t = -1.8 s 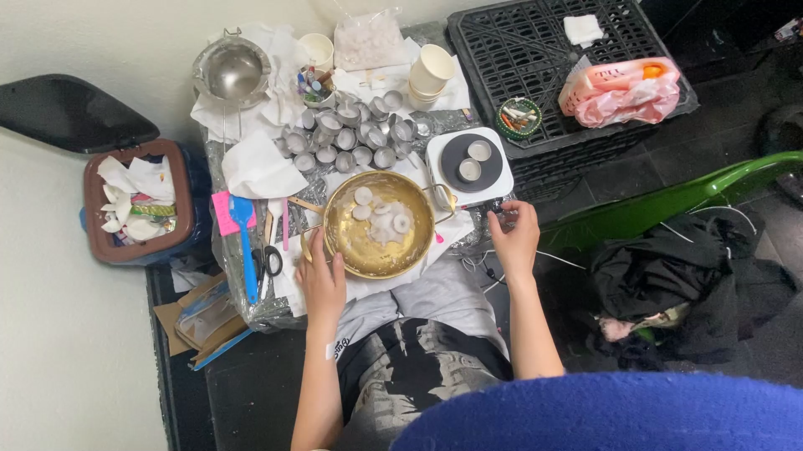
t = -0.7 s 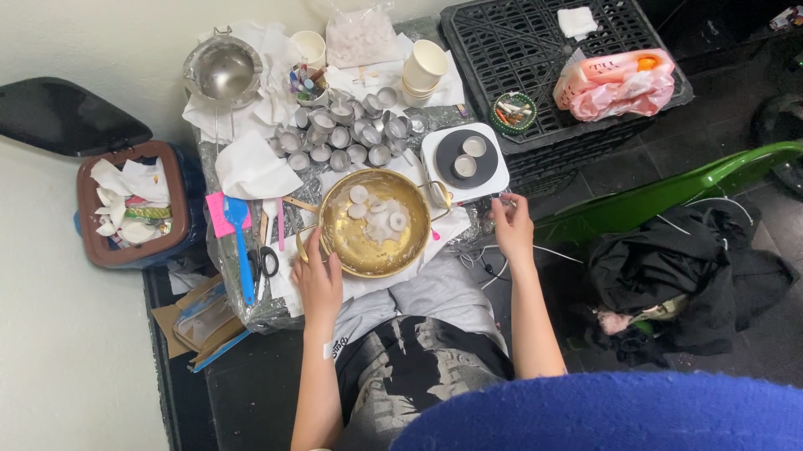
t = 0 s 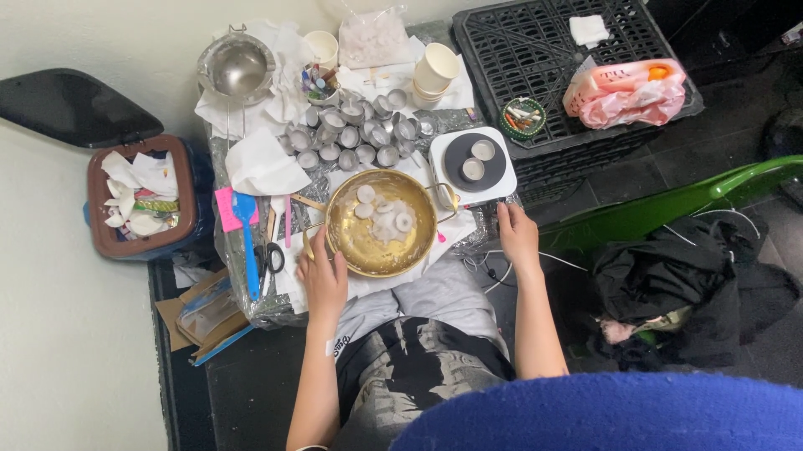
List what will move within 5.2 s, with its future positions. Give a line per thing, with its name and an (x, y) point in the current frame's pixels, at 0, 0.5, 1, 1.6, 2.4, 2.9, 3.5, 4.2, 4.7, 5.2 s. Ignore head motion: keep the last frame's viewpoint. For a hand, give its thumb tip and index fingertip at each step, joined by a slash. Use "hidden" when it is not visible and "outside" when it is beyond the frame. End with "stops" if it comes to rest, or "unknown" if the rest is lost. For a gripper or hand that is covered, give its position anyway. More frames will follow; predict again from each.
thin metal pick with pink handle: (439, 234) (439, 234) (439, 234) (504, 221) (498, 149) (490, 146) (492, 153) (496, 150) (494, 150) (485, 157)
left hand: (341, 254)/(323, 227) (343, 254)/(323, 226) (374, 246)/(341, 213) (403, 230)/(350, 186) (408, 237)/(355, 190) stops
right hand: (500, 205)/(503, 217) (494, 209)/(505, 207) (486, 219)/(501, 219) (497, 218)/(497, 216) (501, 146)/(499, 140) (487, 144)/(488, 140) (495, 154)/(492, 149) (503, 147)/(502, 139) (500, 148)/(498, 142) (485, 159)/(484, 151)

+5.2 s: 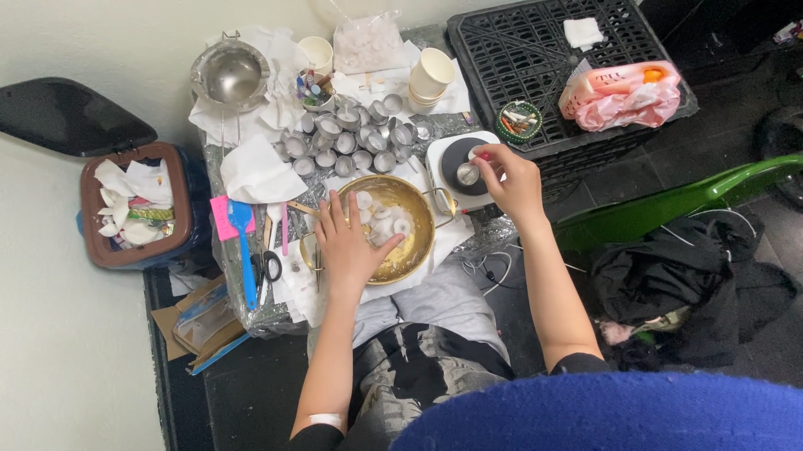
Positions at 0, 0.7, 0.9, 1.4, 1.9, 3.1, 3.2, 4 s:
thin metal pick with pink handle: (479, 157) (486, 156) (481, 157) (492, 146) (499, 149) (495, 134) stops
right hand: (479, 158)/(478, 151) (486, 160)/(486, 152) (475, 158)/(476, 150) (492, 145)/(491, 139) (499, 146)/(499, 141) (495, 127)/(496, 121) (494, 130)/(494, 124) (504, 122)/(504, 115)

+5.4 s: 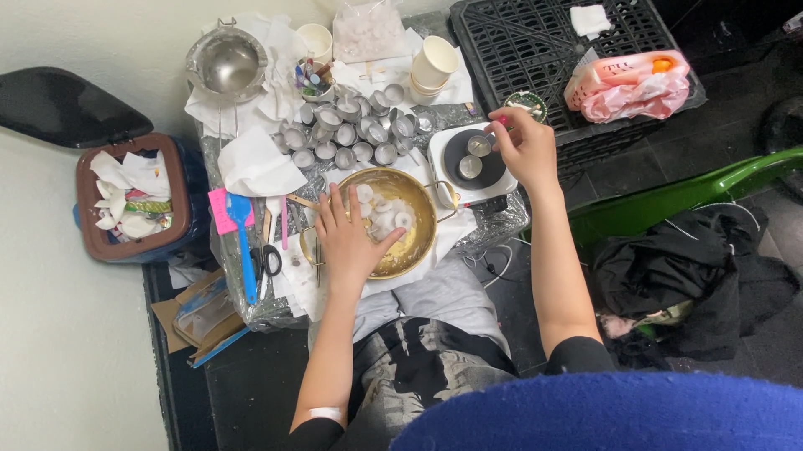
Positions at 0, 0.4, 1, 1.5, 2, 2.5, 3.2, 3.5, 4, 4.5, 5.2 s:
thin metal pick with pink handle: (496, 127) (506, 122) (508, 124) (494, 121) (505, 119) (506, 121) (496, 123) (497, 119) (500, 119) (505, 133) (525, 122)
right hand: (494, 123)/(493, 116) (510, 111)/(510, 103) (509, 117)/(510, 110) (491, 116)/(491, 109) (511, 108)/(510, 101) (508, 115)/(507, 109) (495, 119)/(496, 113) (499, 111)/(499, 105) (504, 110)/(504, 102) (501, 125)/(499, 117) (526, 122)/(528, 117)

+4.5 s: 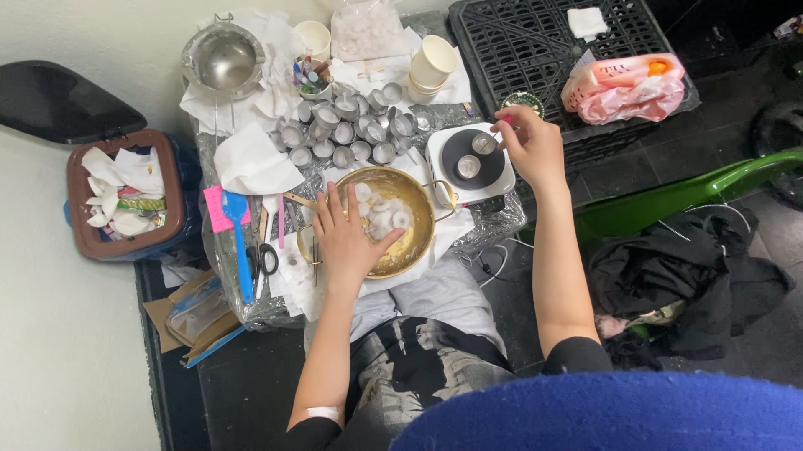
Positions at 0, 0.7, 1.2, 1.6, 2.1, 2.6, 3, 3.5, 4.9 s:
thin metal pick with pink handle: (504, 132) (525, 120) (483, 146) (483, 149) (494, 139) (472, 145) (475, 155) (489, 138) (484, 148)
right hand: (501, 123)/(499, 115) (526, 120)/(528, 115) (480, 147)/(481, 140) (482, 149)/(483, 143) (496, 137)/(496, 132) (469, 142)/(470, 134) (474, 152)/(470, 145) (489, 137)/(488, 131) (482, 147)/(479, 142)

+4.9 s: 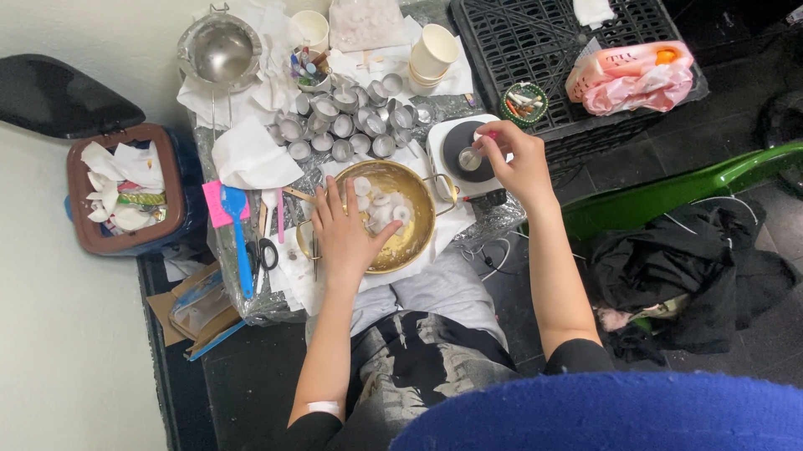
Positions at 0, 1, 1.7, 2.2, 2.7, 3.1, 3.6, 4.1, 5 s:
thin metal pick with pink handle: (486, 138) (495, 135) (493, 137) (498, 135) (477, 170) (443, 201) (445, 209) (454, 216) (450, 222)
left hand: (400, 223)/(345, 180) (400, 223)/(345, 179) (399, 224)/(345, 180) (399, 224)/(345, 181) (386, 217)/(342, 180) (363, 245)/(332, 214) stops
right hand: (483, 137)/(480, 131) (497, 135)/(495, 129) (492, 138)/(489, 131) (504, 135)/(503, 129) (511, 166)/(508, 168) (444, 203)/(447, 197) (465, 217)/(459, 210) (475, 223)/(468, 216) (466, 220)/(458, 221)

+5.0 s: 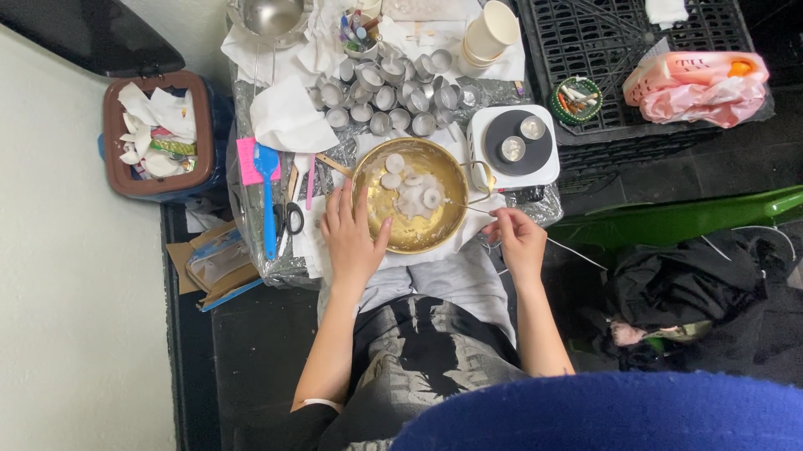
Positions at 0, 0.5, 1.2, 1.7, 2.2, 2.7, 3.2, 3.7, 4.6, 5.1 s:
thin metal pick with pink handle: (482, 212) (485, 212) (485, 219) (494, 210) (503, 210) (509, 207) (555, 200) (533, 146) (540, 150) (558, 127)
metal tweezers: (339, 232) (339, 232) (339, 232) (339, 232) (339, 232) (331, 221) (320, 219) (343, 210) (383, 216) (387, 218)
left hand: (389, 220)/(362, 190) (389, 220)/(362, 189) (390, 221)/(363, 189) (372, 226)/(350, 194) (302, 207)/(291, 197) (341, 219)/(323, 207) (332, 213)/(326, 205) (349, 211)/(345, 203) (381, 223)/(380, 215) (384, 225)/(383, 217)
right hand: (499, 212)/(490, 212) (509, 214)/(502, 219) (502, 216)/(499, 218) (509, 214)/(504, 213) (520, 208)/(515, 203) (517, 211)/(517, 206) (562, 195)/(557, 193) (534, 145)/(535, 143) (542, 143)/(542, 145) (560, 120)/(561, 121)

